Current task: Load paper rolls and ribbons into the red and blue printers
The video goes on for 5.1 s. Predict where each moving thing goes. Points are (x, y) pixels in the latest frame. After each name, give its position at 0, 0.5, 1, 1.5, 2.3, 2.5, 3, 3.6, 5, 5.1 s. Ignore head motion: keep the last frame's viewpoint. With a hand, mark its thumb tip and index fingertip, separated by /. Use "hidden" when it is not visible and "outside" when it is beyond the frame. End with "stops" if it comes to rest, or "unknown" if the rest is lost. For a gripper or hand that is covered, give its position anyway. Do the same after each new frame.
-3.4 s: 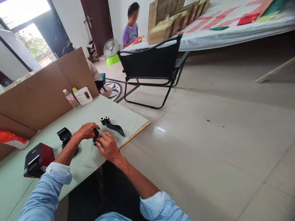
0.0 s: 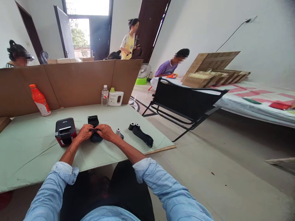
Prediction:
small dark blue printer: (95, 134) (95, 132) (96, 132) (96, 134) (96, 133) (95, 133) (95, 133) (108, 121) stops
red and black printer: (66, 132) (66, 132) (66, 132) (66, 132) (66, 132) (66, 132) (66, 132) (66, 132) (89, 132) (89, 132)
left hand: (92, 131)/(95, 131) (88, 127)/(88, 118) (88, 132)/(93, 126) (94, 143)/(93, 129) (95, 142)/(93, 130) (94, 141)/(92, 128) (93, 142)/(90, 127) (108, 129)/(104, 116) unknown
right hand: (97, 130)/(93, 130) (98, 136)/(94, 133) (98, 138)/(94, 134) (97, 142)/(99, 127) (97, 141)/(99, 128) (96, 141)/(100, 127) (97, 142)/(98, 128) (111, 128)/(109, 118) (92, 143)/(94, 127) (92, 144)/(95, 127)

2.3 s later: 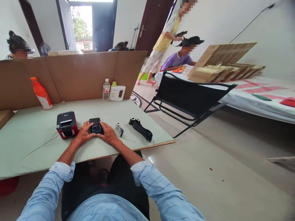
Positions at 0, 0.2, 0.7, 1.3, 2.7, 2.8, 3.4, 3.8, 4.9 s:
small dark blue printer: (96, 126) (95, 126) (94, 126) (108, 115) stops
red and black printer: (67, 125) (67, 125) (67, 125) (67, 125) (89, 125) stops
left hand: (95, 134)/(93, 123) (94, 134)/(92, 121) (93, 134)/(90, 121) (108, 123)/(105, 110) unknown
right hand: (97, 133)/(99, 121) (96, 134)/(100, 120) (96, 134)/(98, 121) (110, 122)/(109, 112) (92, 135)/(94, 120) (91, 137)/(95, 120) (94, 136)/(96, 121) (93, 136)/(96, 121) (94, 134)/(96, 121)

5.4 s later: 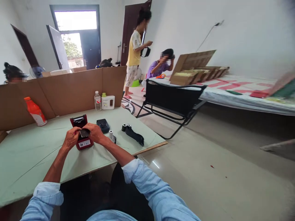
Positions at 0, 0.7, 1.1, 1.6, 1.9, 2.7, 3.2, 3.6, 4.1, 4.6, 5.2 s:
black ribbon roll with long tail: (83, 132) (80, 128) (86, 122) (131, 112) (135, 120) (124, 124) (123, 123) (123, 126) stops
black ribbon roll with white core: (124, 128) (124, 128) (124, 128) (124, 128) (124, 128) (122, 126) (121, 124) (122, 128) (116, 126) (98, 127) (94, 133)
left hand: (81, 132)/(83, 131) (80, 133)/(82, 132) (83, 123)/(86, 122) (126, 112)/(131, 113) (132, 117)/(135, 121) (121, 124)/(126, 125) (118, 127)/(123, 121) (119, 130)/(123, 126) (114, 128)/(119, 126) (96, 131)/(101, 125) (92, 132)/(96, 130)
right hand: (85, 132)/(81, 130) (83, 125)/(80, 127) (98, 121)/(95, 122) (154, 125)/(151, 127) (153, 135)/(149, 136) (136, 136)/(132, 136) (136, 138)/(133, 136) (135, 141)/(134, 133) (125, 137)/(126, 128) (109, 130)/(108, 130) (104, 144)/(93, 143)

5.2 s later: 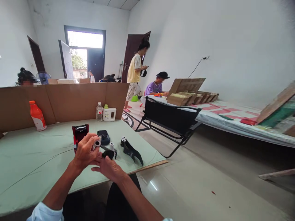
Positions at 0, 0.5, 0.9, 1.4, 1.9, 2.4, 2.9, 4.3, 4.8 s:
black ribbon roll with white core: (97, 143) (89, 146) (92, 153) (96, 160) (96, 164) (95, 165) (95, 157) (84, 139) (84, 142)
left hand: (96, 142)/(99, 141) (89, 146)/(92, 143) (89, 151)/(92, 149) (94, 166)/(97, 152) (92, 170)/(98, 155) (91, 171)/(97, 155) (92, 161)/(95, 156) (79, 140)/(83, 136) (81, 143)/(86, 141)
right hand: (107, 156)/(94, 154) (100, 155)/(85, 155) (100, 153)/(87, 152) (100, 157)/(93, 160) (100, 160)/(93, 162) (98, 162)/(92, 163) (96, 155)/(90, 153) (94, 148)/(89, 140) (93, 139)/(89, 140)

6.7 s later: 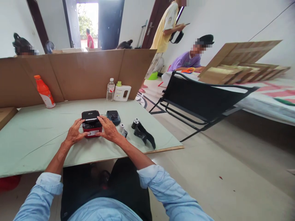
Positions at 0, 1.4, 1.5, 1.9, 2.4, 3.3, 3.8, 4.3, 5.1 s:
small dark blue printer: (113, 117) (113, 117) (113, 117) (113, 117) (113, 117) (117, 114) (114, 113) (99, 122) (96, 128)
red and black printer: (91, 124) (78, 123) (72, 123) (66, 125) stops
left hand: (88, 133)/(85, 121) (77, 133)/(70, 120) (71, 133)/(64, 120) (65, 136)/(57, 124) (73, 134)/(72, 123) (113, 123)/(108, 113) (111, 121)/(109, 115) (96, 132)/(93, 122) (94, 136)/(91, 120)
right hand: (95, 133)/(95, 118) (82, 134)/(85, 118) (75, 134)/(79, 118) (71, 137)/(74, 122) (92, 139)/(91, 134) (119, 113)/(119, 111) (113, 116)/(114, 117) (98, 128)/(99, 125) (98, 136)/(99, 125)

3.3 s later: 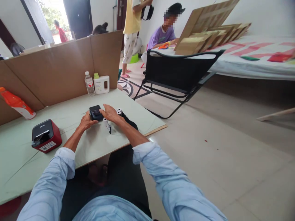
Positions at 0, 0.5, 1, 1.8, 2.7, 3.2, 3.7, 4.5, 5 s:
small dark blue printer: (96, 114) (94, 113) (79, 127) (80, 131) stops
left hand: (97, 121)/(91, 112) (95, 120)/(92, 114) (81, 135)/(76, 126) (81, 140)/(75, 125) (76, 131)/(78, 125) (78, 135)/(74, 127) (80, 139)/(76, 131) (80, 139)/(76, 132) (73, 133)/(75, 130)
right hand: (99, 110)/(100, 107) (96, 114)/(97, 115) (82, 131)/(83, 128) (85, 139)/(84, 128) stops

